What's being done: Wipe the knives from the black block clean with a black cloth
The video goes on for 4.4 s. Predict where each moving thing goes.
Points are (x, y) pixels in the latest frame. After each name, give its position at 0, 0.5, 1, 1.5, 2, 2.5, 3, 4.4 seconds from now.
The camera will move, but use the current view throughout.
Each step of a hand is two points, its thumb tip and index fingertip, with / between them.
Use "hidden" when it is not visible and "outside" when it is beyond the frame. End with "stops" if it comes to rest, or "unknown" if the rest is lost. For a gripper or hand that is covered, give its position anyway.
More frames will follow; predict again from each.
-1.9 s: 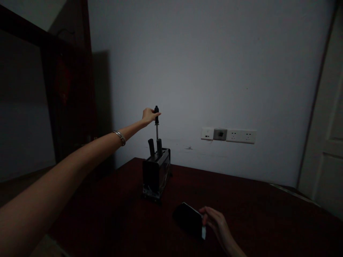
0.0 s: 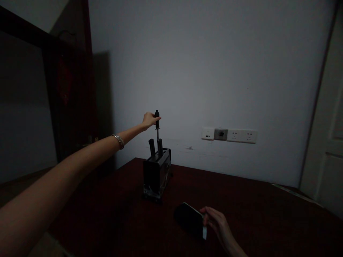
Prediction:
black-handled sharpening steel: (158, 127) (158, 133) (158, 136) (158, 138) (158, 136) (158, 136) (158, 137) (157, 141)
left hand: (162, 118)/(159, 120) (161, 125)/(159, 126) (162, 130)/(159, 131) (163, 136)/(161, 133) (161, 139)/(158, 138) (159, 139)/(158, 140) (157, 140)/(157, 142) (157, 140)/(162, 139)

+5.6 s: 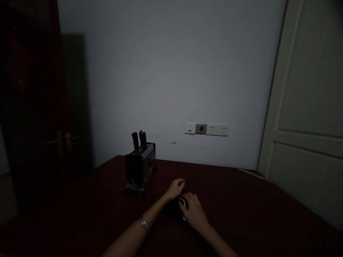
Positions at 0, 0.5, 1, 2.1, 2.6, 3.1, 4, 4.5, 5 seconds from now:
black cloth with white edge: (177, 209) (177, 210) (178, 203) (185, 202) (198, 194) (195, 196) (268, 233) outside (282, 246)
left hand: (184, 184)/(187, 182) (180, 187)/(185, 185) (180, 186)/(183, 187) (185, 191)/(188, 185) (184, 197)/(186, 196) (184, 195)/(185, 189) (243, 227)/(237, 206) outside/(285, 236) (227, 197)/(230, 182)
right hand: (181, 202)/(179, 200) (180, 204)/(178, 202) (183, 196)/(182, 196) (190, 188)/(189, 189) (209, 180)/(208, 181) (204, 183)/(203, 186) (268, 210)/(268, 213) (324, 253)/(327, 250) (250, 210)/(248, 201)

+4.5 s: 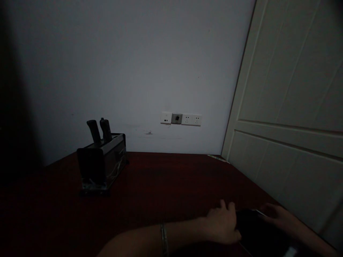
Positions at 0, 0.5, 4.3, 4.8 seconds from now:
black cloth with white edge: (263, 234) (232, 217) (260, 243) (260, 243)
black knife block: (102, 163) (102, 163) (217, 167) (218, 170)
left hand: (244, 240)/(235, 208) (191, 186)/(195, 169) (185, 152)/(188, 153) (146, 164)/(144, 160)
right hand: (259, 214)/(260, 211) (211, 192)/(211, 183) (234, 151)/(228, 150) (213, 135)/(210, 129)

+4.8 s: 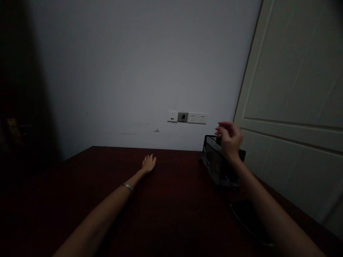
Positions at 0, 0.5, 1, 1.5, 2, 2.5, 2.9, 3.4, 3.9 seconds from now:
left hand: (156, 158)/(153, 155) (155, 169)/(154, 164) stops
right hand: (220, 130)/(218, 125) (174, 170)/(176, 164) (177, 173)/(179, 169) stops

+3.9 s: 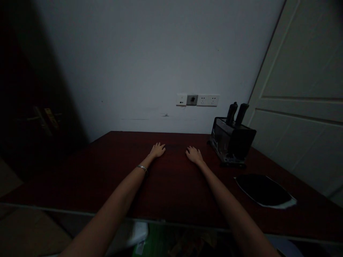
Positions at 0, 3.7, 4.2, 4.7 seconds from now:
black knife block: (232, 141) (136, 137) stops
left hand: (165, 148)/(164, 145) (134, 119)/(138, 124) unknown
right hand: (186, 151)/(187, 149) (146, 122)/(149, 123) (145, 123)/(148, 125) (157, 127)/(153, 127)

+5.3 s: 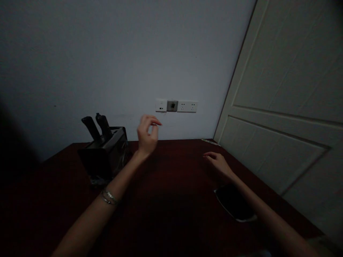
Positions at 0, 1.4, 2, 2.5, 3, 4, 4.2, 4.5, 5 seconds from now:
black cloth with white edge: (237, 203) (168, 195) (75, 228) (81, 232) (74, 228) stops
left hand: (156, 125)/(161, 127) (147, 194)/(154, 194) (48, 224)/(64, 221) (80, 227)/(97, 214) (149, 183)/(152, 173) (151, 165)/(150, 160) stops
right hand: (206, 157)/(203, 156) (180, 184)/(177, 173) (104, 214)/(107, 193) (113, 208)/(115, 195) (164, 170)/(166, 164) unknown

